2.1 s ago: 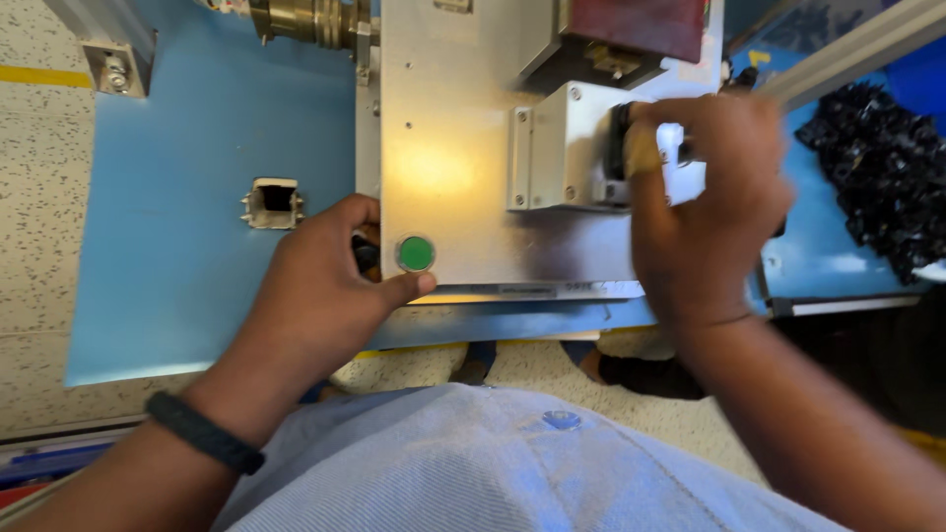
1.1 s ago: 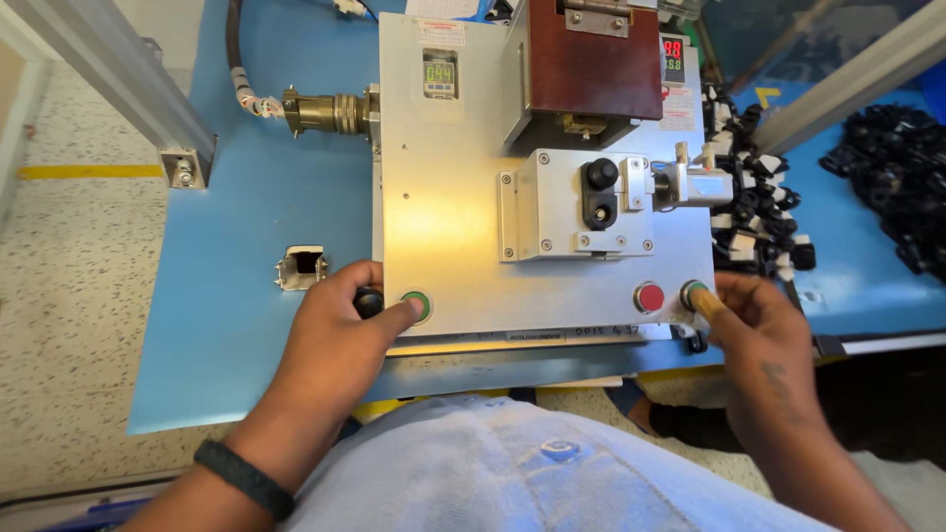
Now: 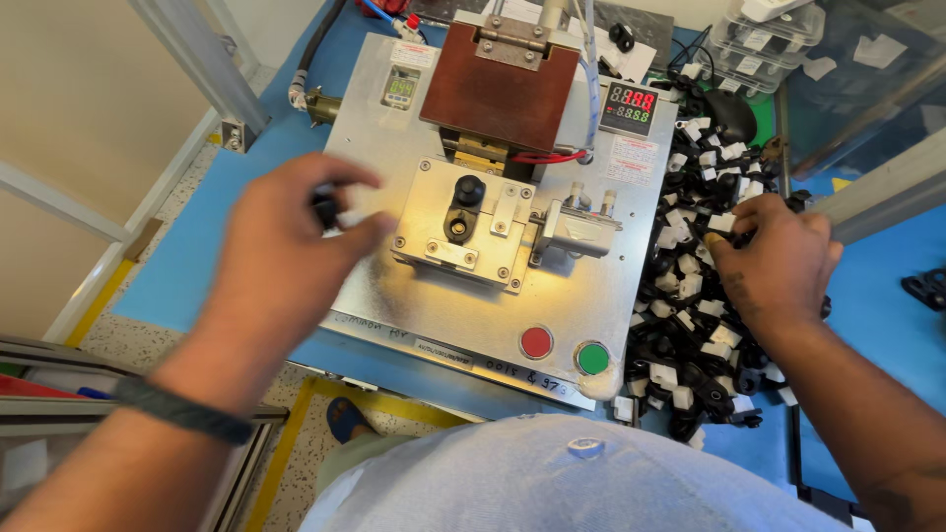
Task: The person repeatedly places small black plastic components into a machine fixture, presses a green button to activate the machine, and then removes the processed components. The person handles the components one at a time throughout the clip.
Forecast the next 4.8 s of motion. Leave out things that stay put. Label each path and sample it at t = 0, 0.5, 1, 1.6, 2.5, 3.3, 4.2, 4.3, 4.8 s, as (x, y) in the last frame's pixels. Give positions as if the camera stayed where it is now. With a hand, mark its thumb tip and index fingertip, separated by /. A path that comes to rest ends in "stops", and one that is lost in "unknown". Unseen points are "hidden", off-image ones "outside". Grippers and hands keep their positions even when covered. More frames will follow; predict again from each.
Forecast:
black plastic component: (325, 207) (418, 179) (201, 185) (239, 248) (224, 251) (222, 248) (253, 248) stops
black plastic component: (464, 208) (448, 199) (247, 195) (260, 247) (252, 252) (255, 245) (282, 248) (276, 253) (270, 253)
black plastic component: (733, 229) (614, 187) (428, 206) (437, 202) (437, 202) (440, 211) (460, 201) (457, 208) (457, 208)
left hand: (389, 228)/(371, 190) (468, 200)/(454, 169) (250, 178)/(249, 174) (297, 273)/(292, 259) (273, 247)/(279, 241) (272, 254)/(284, 251) (297, 264)/(310, 263) (301, 272)/(307, 268) (306, 280)/(298, 271)
right hand: (715, 242)/(743, 213) (634, 198)/(635, 161) (427, 194)/(430, 167) (576, 294)/(628, 262) (486, 252)/(490, 210) (452, 223)/(441, 211) (460, 197)/(453, 179) (499, 235)/(495, 220) (604, 359)/(623, 360)

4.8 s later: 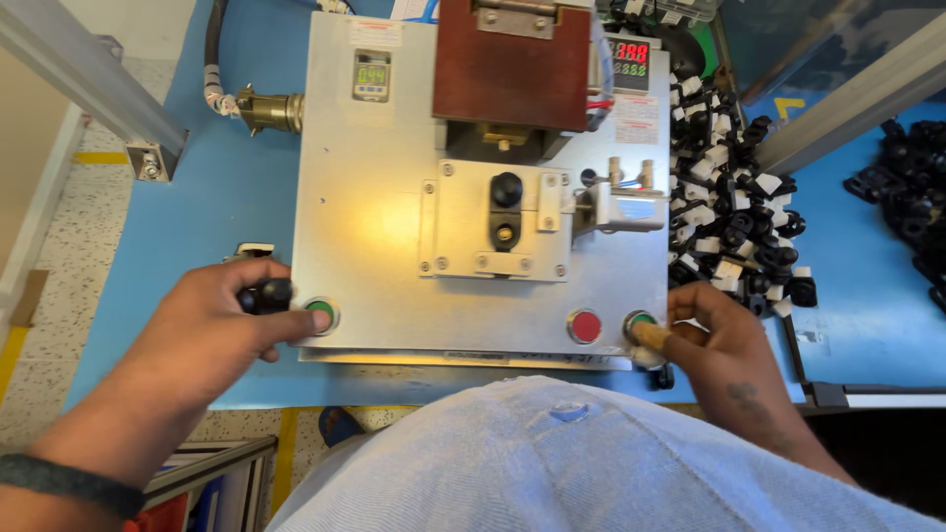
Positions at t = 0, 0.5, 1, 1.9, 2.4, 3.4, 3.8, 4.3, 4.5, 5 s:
black plastic component: (250, 299) (281, 250) (434, 178) (199, 292) (227, 290) (152, 296) (214, 283) (230, 292) (240, 288) (241, 289)
black plastic component: (276, 294) (306, 242) (455, 174) (219, 286) (245, 289) (173, 295) (231, 286) (245, 295) (253, 292) (255, 294)
black plastic component: (506, 211) (506, 211) (488, 203) (249, 282) (271, 283) (197, 291) (253, 284) (263, 293) (271, 294) (272, 295)
black plastic component: hidden (669, 193) (736, 174) (499, 207) (499, 207) (504, 203) (501, 207) (484, 207) (491, 213) (491, 213)
left hand: (328, 315)/(310, 307) (355, 254)/(338, 257) (496, 197)/(479, 159) (287, 310)/(280, 263) (319, 312)/(289, 296) (222, 286)/(225, 281) (278, 291)/(281, 285) (310, 308)/(281, 306) (315, 314)/(275, 312) (323, 312)/(291, 314)
right hand: (640, 327)/(652, 323) (656, 197)/(673, 179) (753, 163)/(748, 139) (504, 215)/(504, 156) (641, 332)/(644, 316) (474, 231)/(483, 167) (488, 197)/(489, 177) (478, 175)/(490, 144) (553, 229)/(568, 198) (631, 327)/(629, 326)

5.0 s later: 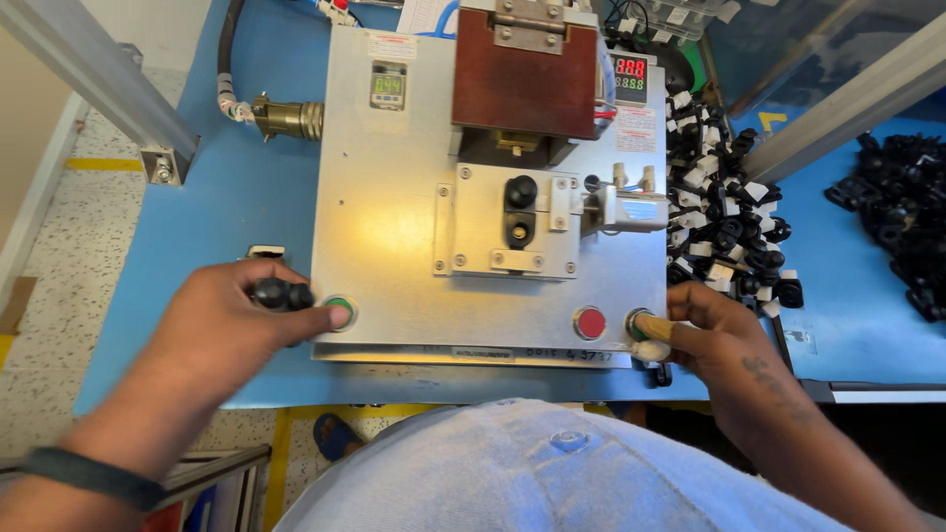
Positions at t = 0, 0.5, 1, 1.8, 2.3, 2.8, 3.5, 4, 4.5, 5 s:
black plastic component: (270, 293) (260, 301) (397, 211) (236, 237) (207, 306) (250, 302) outside hidden hidden hidden
black plastic component: (284, 297) (276, 304) (415, 210) (267, 235) (244, 301) (269, 300) (11, 356) hidden hidden hidden
black plastic component: (300, 297) (293, 302) (435, 204) (289, 235) (261, 307) (286, 300) (37, 339) hidden hidden hidden
black plastic component: (519, 211) (519, 211) (519, 211) (317, 265) (282, 314) (296, 302) (68, 324) hidden hidden hidden
black plastic component: hidden hidden (690, 212) (537, 208) (525, 215) (510, 208) (510, 204) (509, 212) (502, 213) (508, 207)
left hand: (350, 313)/(317, 316) (340, 321)/(301, 324) (475, 220)/(448, 197) (311, 248)/(299, 228) (284, 304)/(285, 292) (340, 316)/(307, 304) (103, 326)/(65, 310) unknown
right hand: (644, 319)/(641, 319) (634, 322)/(624, 301) (697, 232)/(692, 196) (498, 199)/(506, 170) (513, 213)/(517, 167) (639, 327)/(642, 318) (494, 221)/(487, 185) (514, 220)/(508, 222) (533, 206)/(515, 208) (644, 239)/(658, 224)

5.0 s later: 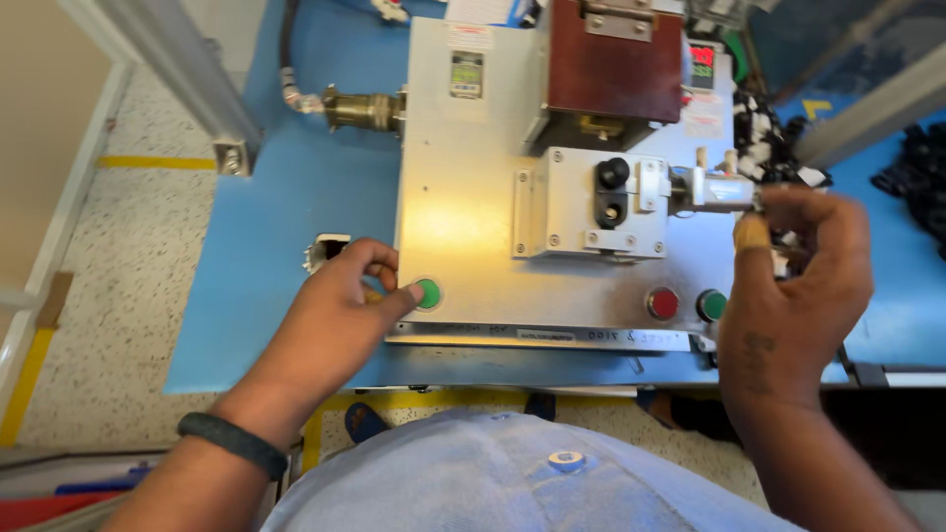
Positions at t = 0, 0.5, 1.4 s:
black plastic component: (610, 192) (610, 192) (604, 210)
left hand: (421, 294)/(403, 274) (426, 297)/(412, 283) (618, 218)/(606, 174)
right hand: (742, 229)/(759, 214) (704, 320)/(700, 310) (805, 223)/(821, 222)

